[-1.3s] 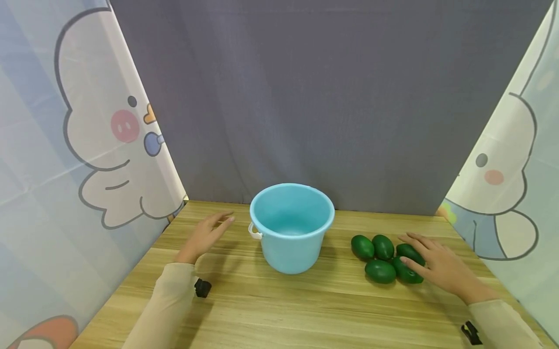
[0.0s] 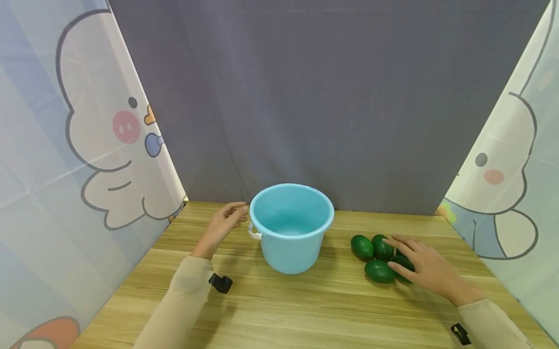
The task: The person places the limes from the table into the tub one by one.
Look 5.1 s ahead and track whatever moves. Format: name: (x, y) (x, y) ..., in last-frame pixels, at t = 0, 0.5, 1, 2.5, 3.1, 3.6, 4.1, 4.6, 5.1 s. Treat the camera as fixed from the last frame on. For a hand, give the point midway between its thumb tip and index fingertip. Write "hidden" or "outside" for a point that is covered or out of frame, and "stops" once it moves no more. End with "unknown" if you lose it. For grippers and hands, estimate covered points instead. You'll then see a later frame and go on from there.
right hand: (392, 257) (387, 261) (383, 264) (375, 280) (376, 280) (376, 280) (376, 279) (377, 276) (376, 272)

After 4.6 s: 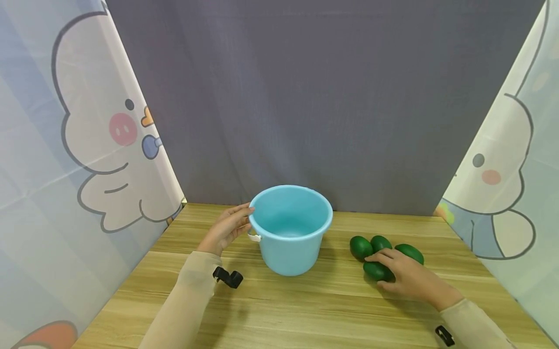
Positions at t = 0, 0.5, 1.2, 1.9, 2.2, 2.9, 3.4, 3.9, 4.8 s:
dark green lime: (378, 271) (378, 267) (379, 261) (379, 254) (378, 252) (376, 246) (374, 239) (371, 235) (367, 227)
right hand: (376, 278) (375, 273) (377, 267) (377, 257) (374, 255) (374, 250) (369, 244) (369, 238) (364, 230)

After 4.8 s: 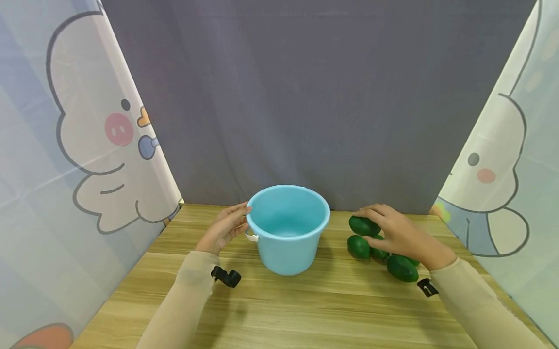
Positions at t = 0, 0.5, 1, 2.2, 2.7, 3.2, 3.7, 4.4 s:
dark green lime: (364, 226) (359, 219) (356, 216) (344, 205) (335, 202) (329, 200) (322, 197) (316, 196)
right hand: (361, 229) (357, 224) (355, 220) (342, 209) (332, 205) (326, 203) (318, 200) (311, 200)

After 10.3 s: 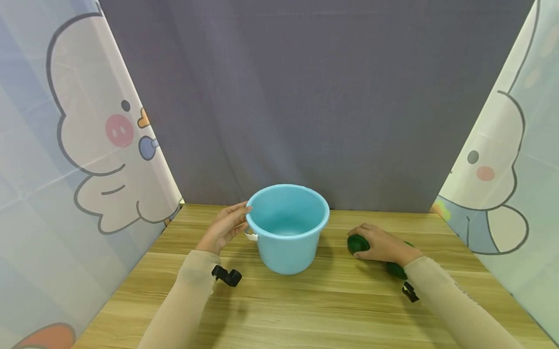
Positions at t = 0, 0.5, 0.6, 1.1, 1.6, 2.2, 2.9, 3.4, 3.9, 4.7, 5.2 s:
dark green lime: (358, 244) (357, 245) (356, 246) (355, 245) (355, 245) (353, 244) (353, 241) (354, 237) (354, 234) (354, 232) (355, 229)
right hand: (354, 249) (352, 251) (352, 251) (352, 250) (353, 251) (351, 249) (350, 245) (351, 241) (350, 239) (350, 237) (352, 234)

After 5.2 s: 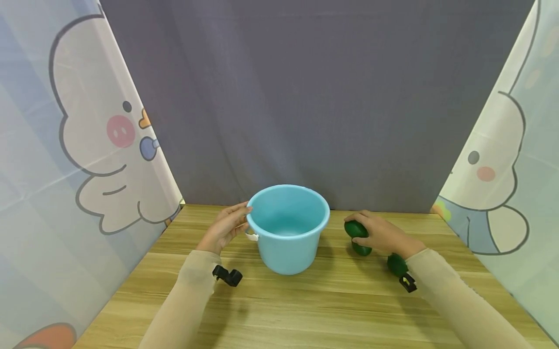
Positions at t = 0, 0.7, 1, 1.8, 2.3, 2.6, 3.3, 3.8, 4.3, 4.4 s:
dark green lime: (355, 230) (356, 225) (356, 223) (355, 215) (354, 212) (353, 208) (354, 200) (352, 197) (348, 193) (347, 192)
right hand: (352, 234) (353, 229) (353, 227) (351, 219) (350, 217) (350, 212) (350, 203) (348, 200) (344, 196) (343, 196)

